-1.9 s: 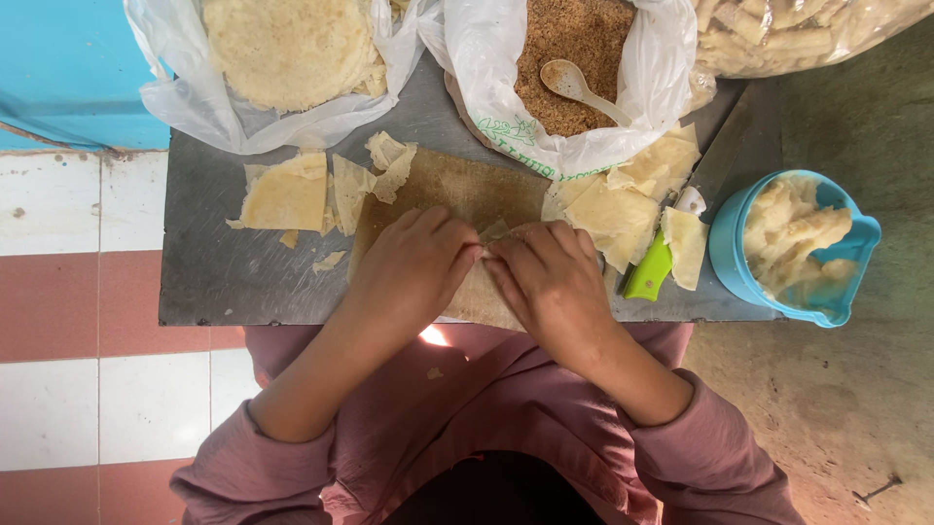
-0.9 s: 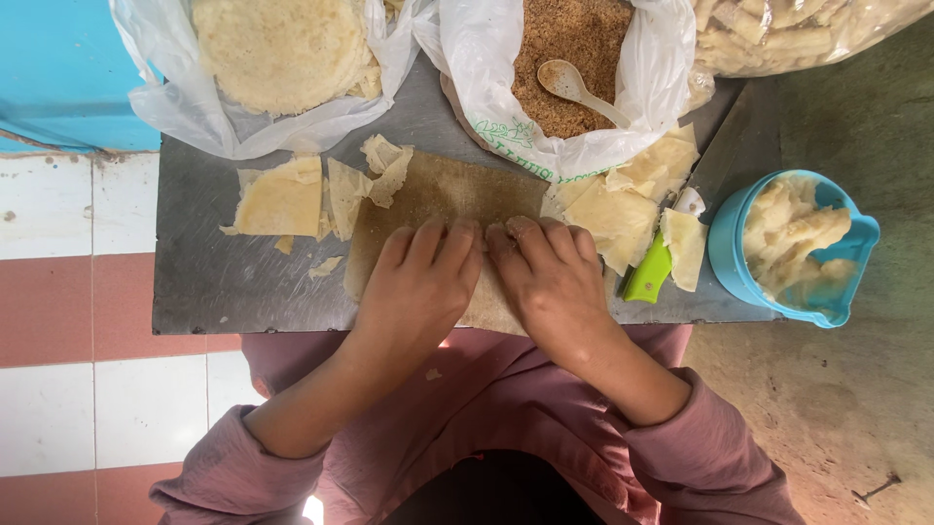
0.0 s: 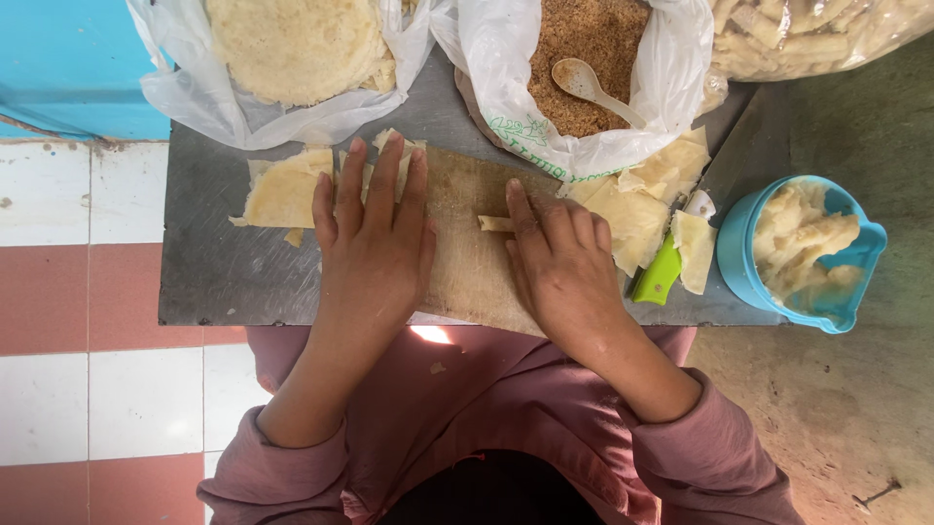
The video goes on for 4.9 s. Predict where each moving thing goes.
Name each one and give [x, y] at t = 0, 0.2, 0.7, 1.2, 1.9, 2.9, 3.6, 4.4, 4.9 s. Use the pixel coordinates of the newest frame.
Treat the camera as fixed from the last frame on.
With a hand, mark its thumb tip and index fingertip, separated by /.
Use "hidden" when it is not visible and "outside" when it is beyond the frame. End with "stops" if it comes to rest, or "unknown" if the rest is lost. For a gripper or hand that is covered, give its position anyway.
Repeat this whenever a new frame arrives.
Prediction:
small rolled pastry: [498, 223] [491, 224] [568, 144] hidden hidden hidden hidden hidden hidden
stack of cut pastry wrappers: [283, 194] [283, 194] [290, 196] [296, 198] [293, 145] [316, 167] [291, 160] [286, 178] [286, 178]
square pastry wrapper piece: hidden hidden hidden hidden hidden hidden [407, 132] [450, 181] [426, 265]
pale pastry wrapper piece: hidden hidden hidden hidden hidden hidden hidden [245, 208] [346, 146]
left hand: [426, 222]/[413, 154] [378, 197]/[351, 128] [373, 192]/[317, 125] [288, 191]/[259, 149] [240, 200]/[251, 189] [308, 201]/[310, 191] [253, 185]/[252, 176] [239, 222]/[252, 193] [419, 276]/[404, 224]
right hand: [510, 246]/[512, 194] [505, 243]/[504, 208] [606, 175]/[607, 139] outside [319, 147]/[327, 152] [314, 186]/[324, 181] [433, 132]/[426, 122] [469, 177]/[459, 153] [465, 253]/[455, 233]

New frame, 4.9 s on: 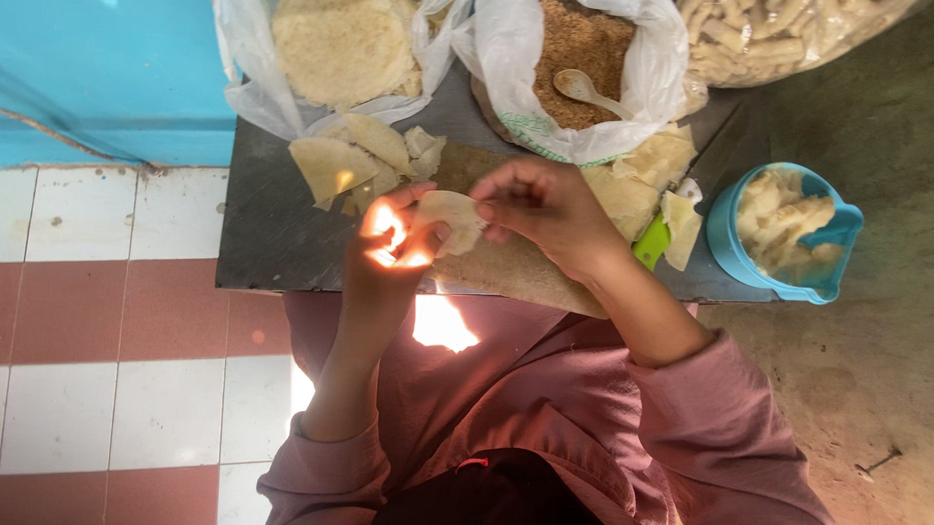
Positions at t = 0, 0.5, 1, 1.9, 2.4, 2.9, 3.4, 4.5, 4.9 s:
square pastry wrapper piece: [450, 222] [523, 228] [539, 230] [495, 224] [495, 224] [495, 224] [500, 221] [508, 229] [522, 231]
torn pastry wrapper scrap: hidden hidden hidden [553, 273] [491, 296] [331, 212] [338, 216] stops
small pastry wrapper scrap: hidden hidden hidden hidden [580, 252] [509, 251] [494, 240] [514, 242] [533, 239]
left hand: [444, 231]/[432, 187] [498, 218]/[502, 171] [542, 203]/[543, 172] [560, 242]/[568, 240] [494, 280]/[494, 278] [418, 222]/[411, 195] [482, 233]/[488, 225] [494, 245]/[481, 223] [511, 237]/[502, 228]
right hand: [482, 214]/[474, 198] [675, 241]/[676, 225] [633, 170]/[642, 155] [584, 260]/[582, 209] [592, 232]/[580, 232] [529, 257]/[513, 231] [509, 248]/[509, 233] [808, 271]/[781, 244] [815, 266]/[793, 238]

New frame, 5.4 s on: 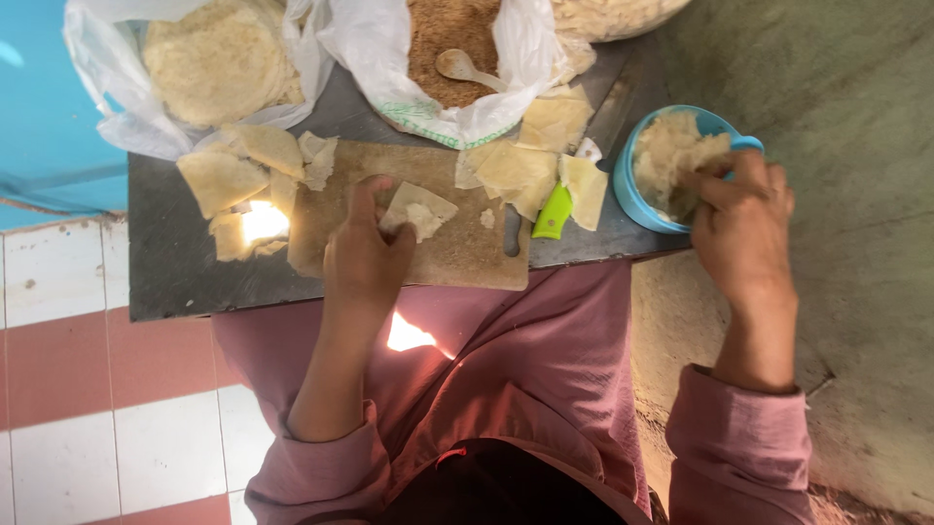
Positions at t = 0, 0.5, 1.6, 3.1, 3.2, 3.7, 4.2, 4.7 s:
small white plastic spoon: [467, 70] [467, 70] [467, 70] [449, 49] [465, 39] [479, 31] [489, 59] [491, 55]
left hand: [409, 225]/[387, 182] [397, 226]/[378, 198] [401, 222]/[375, 208] [384, 212]/[371, 201] [384, 210]/[373, 205] [384, 208]/[361, 192] [380, 208]/[373, 197] [370, 211]/[362, 186]
right hand: [716, 208]/[684, 188] [479, 224]/[452, 197] [666, 257]/[675, 200] [478, 43]/[478, 37] [472, 35]/[468, 27] [497, 25]/[483, 13] [525, 25]/[514, 22] [531, 23]/[519, 21]

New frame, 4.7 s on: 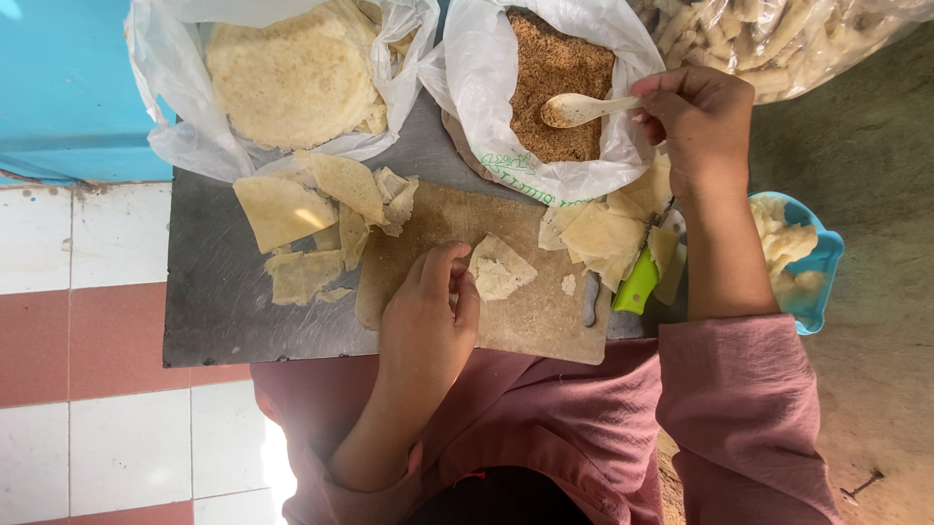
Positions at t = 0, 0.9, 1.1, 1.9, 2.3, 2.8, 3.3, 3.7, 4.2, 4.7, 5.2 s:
small white plastic spoon: [584, 108] [518, 274] [532, 250] [556, 129] stops
left hand: [464, 277]/[461, 251] [468, 279]/[453, 246] [474, 282]/[459, 243] [480, 286]/[476, 276] [479, 285]/[474, 273] [469, 316]/[475, 284] [469, 296]/[477, 279] [486, 284]/[479, 272] [486, 272]/[476, 265] [466, 298]/[482, 274] [482, 263]/[477, 257]
right hand: [653, 94]/[640, 89] [569, 312]/[555, 305] [597, 288]/[584, 282] [527, 267]/[533, 259] [508, 278]/[513, 257] [519, 318]/[502, 293] [506, 295]/[508, 280] [500, 292]/[503, 280] [505, 282]/[504, 264] [509, 286]/[509, 271] [501, 284]/[507, 263]

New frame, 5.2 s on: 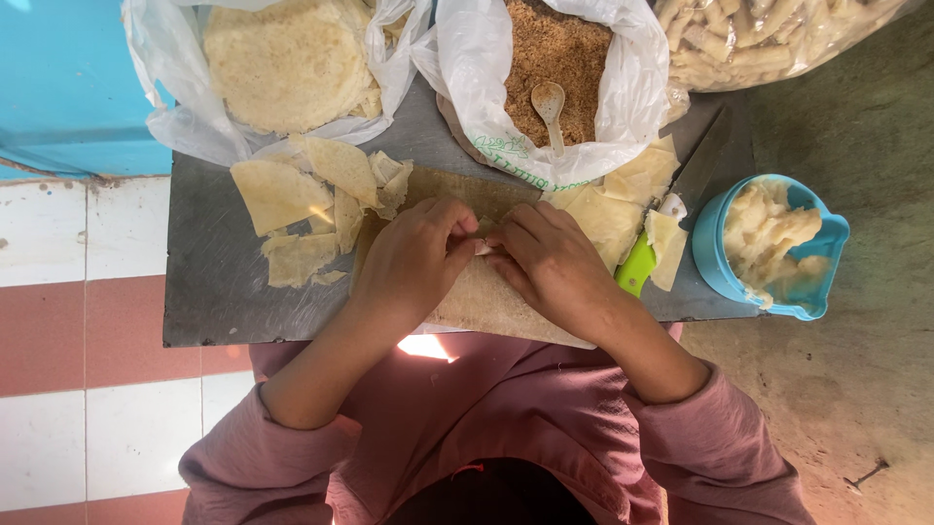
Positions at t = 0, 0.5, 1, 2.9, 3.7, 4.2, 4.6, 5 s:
pale pastry wrapper piece: [341, 168] [341, 168] [341, 168] [330, 168] [400, 214] [491, 239] [546, 245] [505, 265]
left hand: [474, 245]/[469, 239] [478, 250]/[472, 240] [477, 256]/[475, 233] [303, 181]/[286, 166] [374, 214]/[370, 179] [492, 257]/[476, 244] [394, 237]/[401, 229] [475, 275]/[481, 252]
right hand: [492, 265]/[498, 244] [496, 263]/[492, 236] [490, 257]/[489, 234] [577, 59]/[574, 24] [412, 198]/[394, 181] [524, 256]/[511, 256] [586, 253]/[578, 252] [547, 282]/[537, 268]

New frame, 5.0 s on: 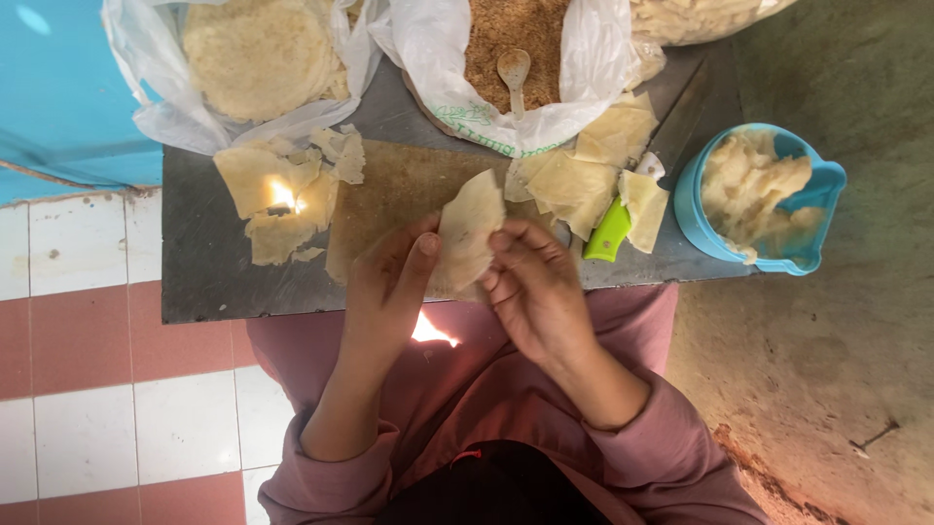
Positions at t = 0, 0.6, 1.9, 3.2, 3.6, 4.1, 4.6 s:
small white plastic spoon: [514, 77] [514, 77] [514, 77] [514, 77] [514, 77] [514, 77] [496, 35]
pale pastry wrapper piece: [468, 230] [508, 243] [462, 220] [471, 221] [471, 221] [469, 215] [466, 214]
left hand: [433, 239]/[440, 218] [501, 238]/[510, 192] [435, 234]/[412, 194] [434, 229]/[422, 204] [440, 236]/[418, 224] [436, 220]/[425, 214] [434, 224]/[425, 203]
right hand: [504, 242]/[493, 229] [748, 271]/[764, 251] [499, 210]/[476, 174] [725, 272]/[716, 213] [738, 316]/[722, 265] [517, 116]/[531, 81] [519, 18]/[520, 16]

